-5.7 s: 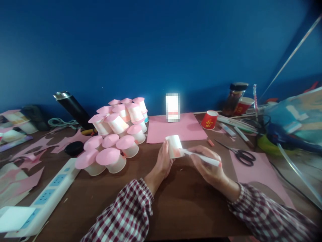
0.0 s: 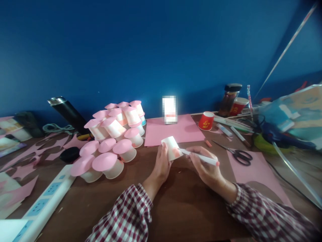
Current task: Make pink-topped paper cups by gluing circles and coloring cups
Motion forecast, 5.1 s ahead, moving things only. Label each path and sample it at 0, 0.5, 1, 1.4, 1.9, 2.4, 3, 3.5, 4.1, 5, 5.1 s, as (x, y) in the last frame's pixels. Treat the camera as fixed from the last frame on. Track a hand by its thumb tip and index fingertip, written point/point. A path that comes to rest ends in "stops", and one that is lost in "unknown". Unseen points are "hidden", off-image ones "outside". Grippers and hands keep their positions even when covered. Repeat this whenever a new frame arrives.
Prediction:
white marker with pink end: (199, 157) (199, 155) (199, 156) (200, 156) (199, 157) (199, 157) (199, 159) (199, 157) (199, 158) (199, 158) (198, 163)
right hand: (191, 154)/(188, 152) (190, 153)/(188, 151) (191, 154)/(189, 152) (192, 155)/(190, 153) (190, 156)/(188, 155) (190, 156)/(188, 155) (190, 157)/(188, 159) (191, 155)/(188, 156) (191, 155)/(189, 158) (193, 157)/(191, 148) (192, 161)/(189, 153)

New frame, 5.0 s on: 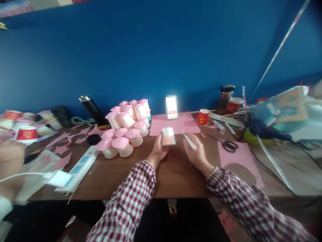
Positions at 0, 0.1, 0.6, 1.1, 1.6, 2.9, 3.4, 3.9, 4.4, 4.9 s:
white paper cup with pink coloring: (168, 136) (169, 137) (165, 143) (165, 138) (159, 136) (160, 137) stops
white marker with pink end: (190, 141) (189, 145) (196, 140) (190, 138) (183, 144) (179, 145) stops
left hand: (163, 131)/(170, 132) (164, 132)/(171, 134) (161, 138)/(165, 138) (159, 134)/(165, 134) (154, 135)/(156, 131) (155, 136)/(158, 132) (155, 135)/(159, 132) (156, 136)/(161, 133) stops
right hand: (186, 140)/(184, 134) (184, 143)/(182, 137) (190, 136)/(191, 141) (182, 135)/(182, 133) (177, 140)/(177, 141) (174, 142)/(173, 144) stops

